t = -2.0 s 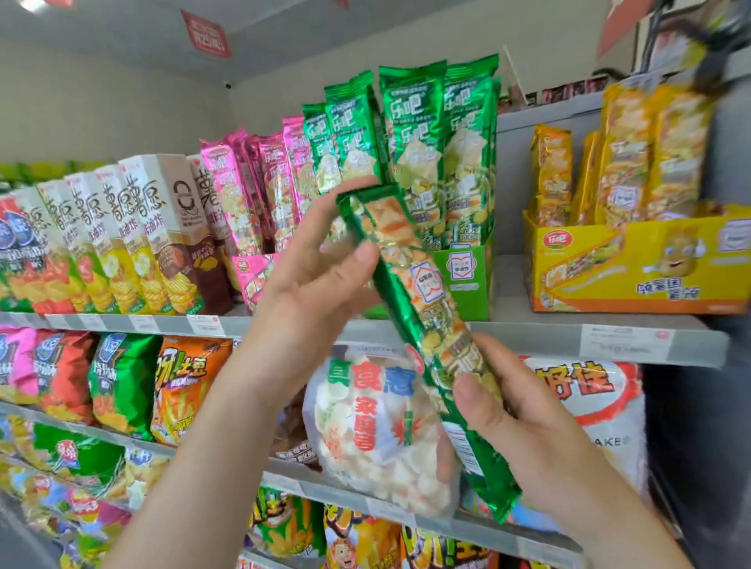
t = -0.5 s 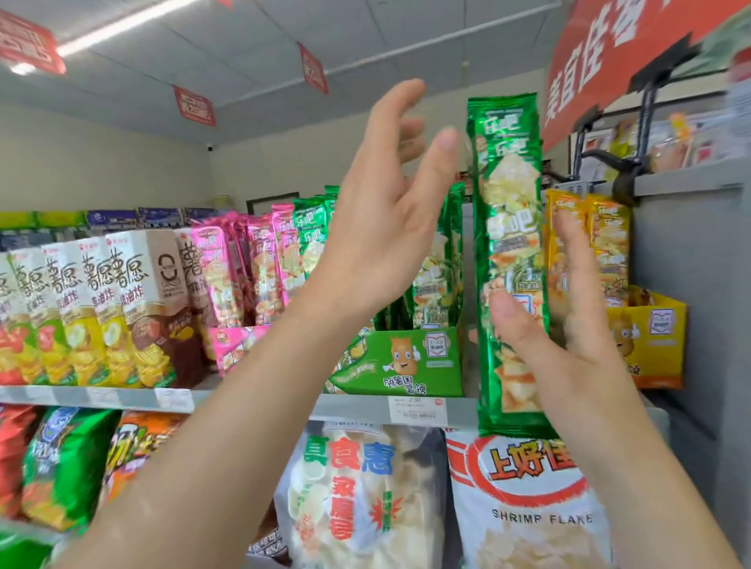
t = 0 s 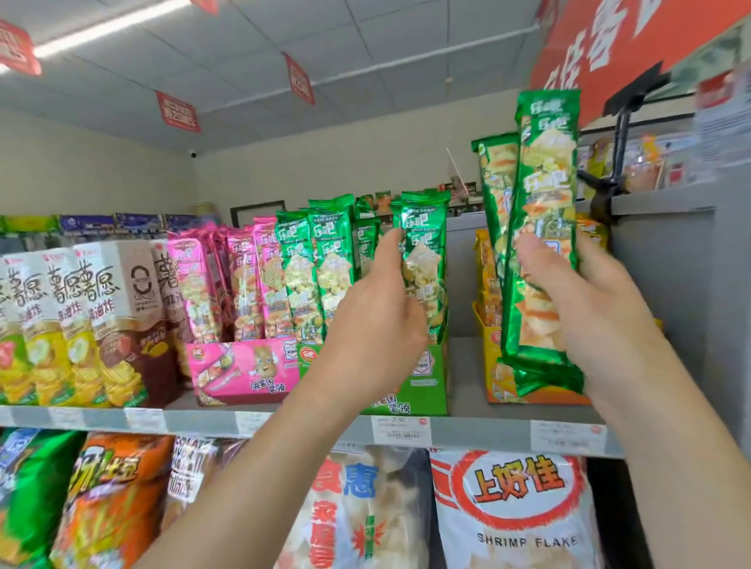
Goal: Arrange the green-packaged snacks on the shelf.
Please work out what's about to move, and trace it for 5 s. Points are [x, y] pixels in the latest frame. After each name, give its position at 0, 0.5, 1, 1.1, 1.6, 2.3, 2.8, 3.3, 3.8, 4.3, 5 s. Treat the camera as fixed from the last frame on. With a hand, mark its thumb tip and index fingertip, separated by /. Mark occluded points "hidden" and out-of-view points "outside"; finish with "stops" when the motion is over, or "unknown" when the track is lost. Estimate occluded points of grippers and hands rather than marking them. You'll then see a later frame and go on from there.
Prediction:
pair of green snack packs: [537, 241] [520, 258] [518, 308] [517, 309] [531, 313] stops
long green snack pack: hidden hidden hidden hidden hidden [388, 292] [388, 292] [388, 292] [392, 290] [356, 117] [262, 289]
left hand: [408, 298]/[398, 223] [419, 313]/[402, 237] [421, 311]/[395, 234] [415, 303]/[388, 234] [377, 276]/[410, 243] [378, 186]/[366, 204] [396, 214]/[405, 217] [395, 214]/[427, 217] [401, 237]/[404, 224] [348, 37]/[338, 18] [181, 114]/[197, 168]
right hand: [526, 233]/[509, 221] [492, 277]/[527, 217] [470, 333]/[477, 259] [464, 319]/[477, 243] [409, 234]/[421, 187] [396, 244]/[401, 238] [422, 218]/[412, 212] [417, 232]/[410, 221] [393, 221]/[405, 206] [393, 162]/[395, 173] [347, 375]/[328, 324]

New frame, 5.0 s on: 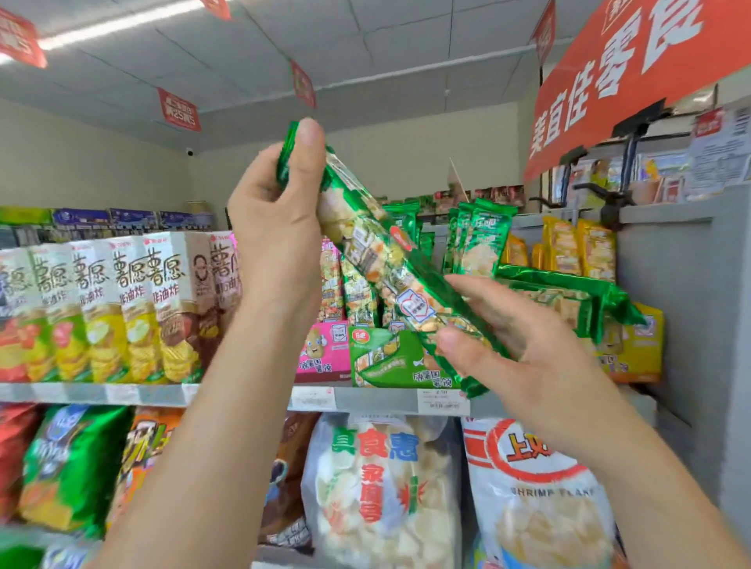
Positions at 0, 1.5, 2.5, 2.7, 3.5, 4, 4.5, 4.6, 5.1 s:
long green snack pack: [393, 264] [376, 388] [471, 444] [455, 455] [399, 484] [451, 473] [525, 355] [538, 335] [522, 307]
long green snack pack: [361, 299] [361, 299] [361, 299] [361, 299] [361, 299] [361, 299] [361, 299] [412, 275] [406, 246]
left hand: [311, 129]/[318, 172] [384, 385]/[369, 353] [429, 540]/[403, 440] [377, 559]/[361, 463] [331, 363]/[336, 356] [414, 310]/[439, 311] [415, 241]/[407, 179] [417, 250]/[407, 187] [395, 216]/[398, 184]
right hand: [438, 337]/[425, 296] [417, 477]/[402, 424] [497, 399]/[550, 345] [509, 406]/[545, 365] outside/[398, 464] [416, 445]/[413, 400] [506, 308]/[485, 283] [527, 290]/[495, 269] [514, 264]/[492, 247]

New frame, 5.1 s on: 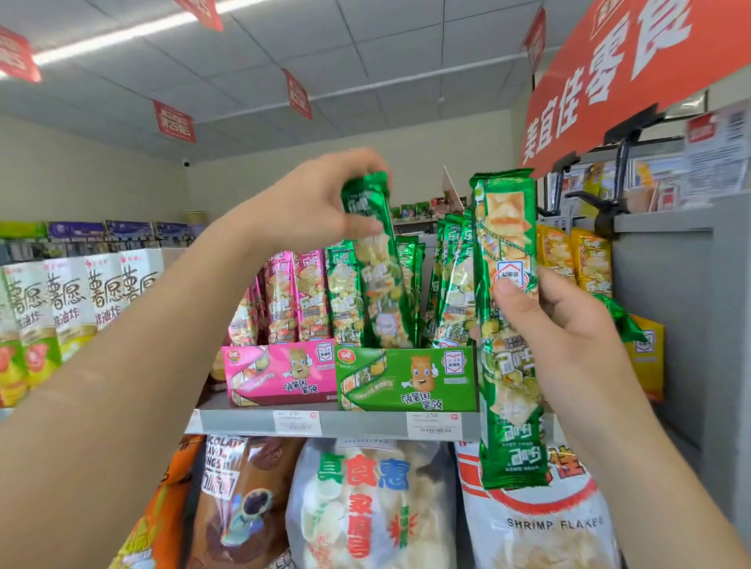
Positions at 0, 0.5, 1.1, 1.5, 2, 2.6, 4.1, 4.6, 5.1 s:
long green snack pack: [509, 331] [474, 388] [439, 517] [447, 524] [439, 525] [444, 541] [421, 467] [435, 551] outside
long green snack pack: [381, 267] [318, 282] [339, 409] [352, 398] [342, 380] [424, 420] [367, 499] [339, 567] outside
left hand: [378, 230]/[381, 196] [307, 155]/[293, 101] [322, 288]/[313, 263] [382, 340]/[313, 277] [386, 432]/[382, 397] [380, 499]/[401, 434] [373, 392]/[373, 347] [334, 387]/[363, 403] [356, 392]/[357, 377]
right hand: [501, 282]/[478, 263] [457, 329]/[420, 332] [368, 522]/[381, 469] [382, 513]/[389, 458] [402, 506]/[391, 432] [426, 405]/[406, 392] [354, 507]/[364, 447] [398, 502]/[420, 442] [395, 513]/[396, 429]

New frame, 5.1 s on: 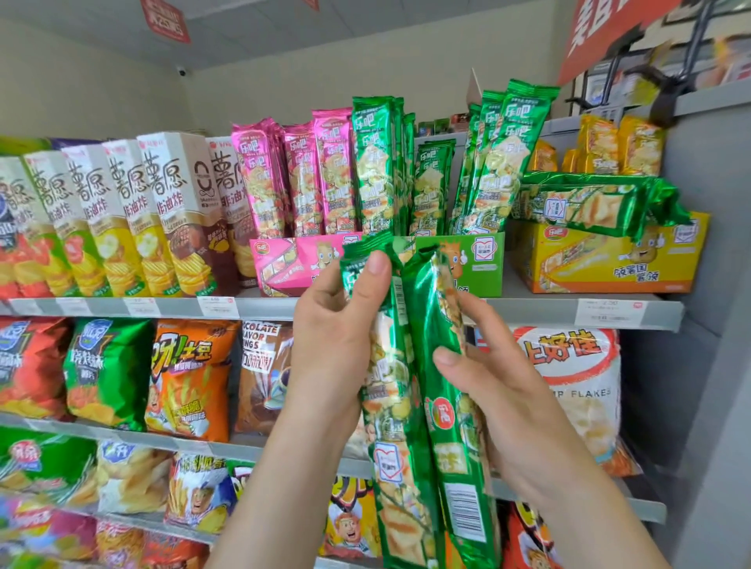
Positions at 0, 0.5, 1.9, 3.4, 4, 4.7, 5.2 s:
long green snack pack: [452, 411] [475, 378] [488, 355] [465, 353] [404, 334] [450, 370] [498, 354]
long green snack pack: [391, 405] [423, 401] [434, 353] [436, 363] [379, 409] [389, 418] [445, 390]
left hand: [398, 250]/[391, 252] [416, 258]/[406, 277] [456, 292]/[456, 305] [425, 397]/[408, 363] [357, 284]/[354, 248] [351, 286]/[370, 282] [449, 262]/[455, 248]
right hand: [431, 360]/[432, 294] [407, 394]/[452, 282] [431, 384]/[460, 326] [466, 266]/[441, 306] [342, 439]/[373, 261] [388, 425]/[398, 358] [423, 389]/[465, 284]

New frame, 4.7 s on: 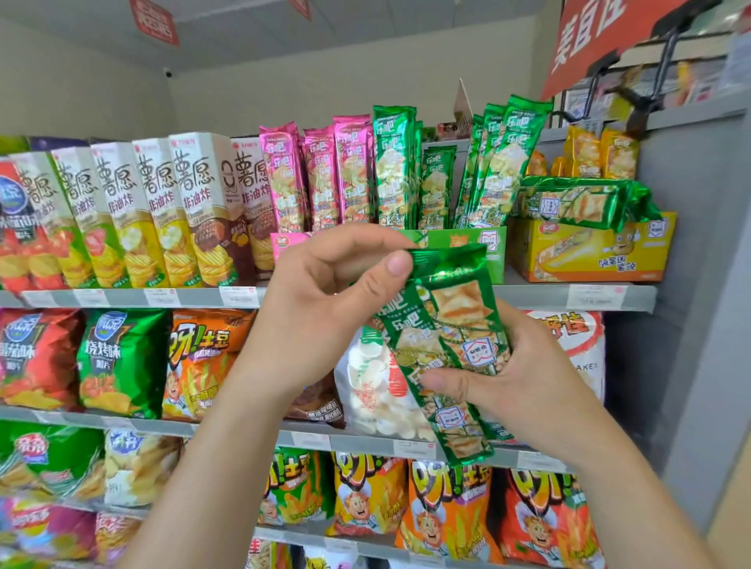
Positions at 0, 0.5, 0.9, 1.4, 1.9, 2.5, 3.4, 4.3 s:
long green snack pack: [473, 334] [512, 322] [548, 276] [573, 238] [555, 214] [576, 221] outside hidden
long green snack pack: [428, 370] [474, 344] [503, 284] [470, 231] [523, 240] [553, 234] outside [436, 109]
pair of green snack packs: [435, 190] [435, 190] hidden hidden hidden [432, 204] [458, 172] [391, 253]
left hand: [404, 258]/[415, 256] [480, 239]/[485, 228] [517, 156]/[518, 165] [466, 135]/[477, 103] [509, 83]/[511, 72] [437, 180]/[452, 133] [483, 162]/[491, 94] [419, 204]/[407, 107]
right hand: [420, 384]/[429, 325] [451, 350]/[484, 263] [481, 296]/[560, 177] [565, 174]/[548, 165] [493, 235]/[531, 172] [540, 258]/[531, 197] outside [418, 116]/[448, 50]

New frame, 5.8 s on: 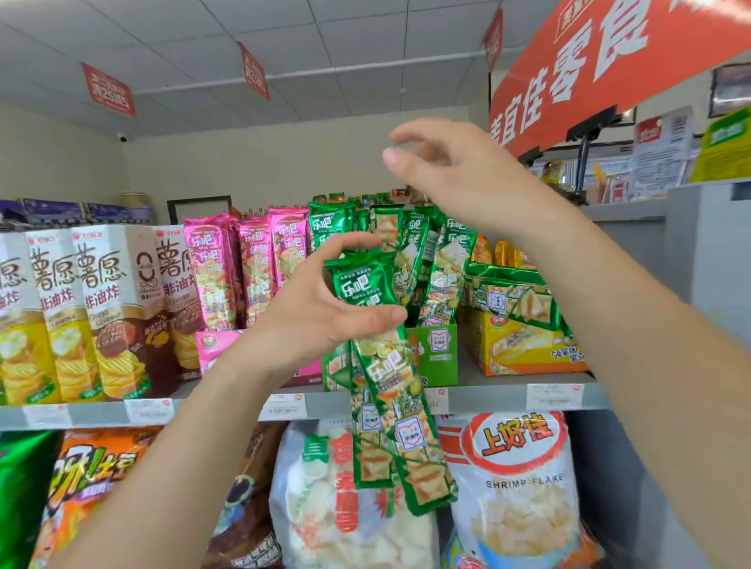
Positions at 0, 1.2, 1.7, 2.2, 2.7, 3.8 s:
pair of green snack packs: [387, 381] [445, 371] [445, 385] [457, 378] [532, 378] [565, 410]
left hand: [415, 318]/[393, 242] [427, 248]/[411, 200] [428, 232]/[415, 203] [427, 229]/[428, 201] [381, 234]/[408, 201] [549, 352]/[475, 299]
right hand: [377, 154]/[384, 130] [403, 385]/[420, 302] [403, 401]/[419, 310] [420, 402]/[427, 309] [493, 405]/[480, 325] [562, 452]/[548, 351]

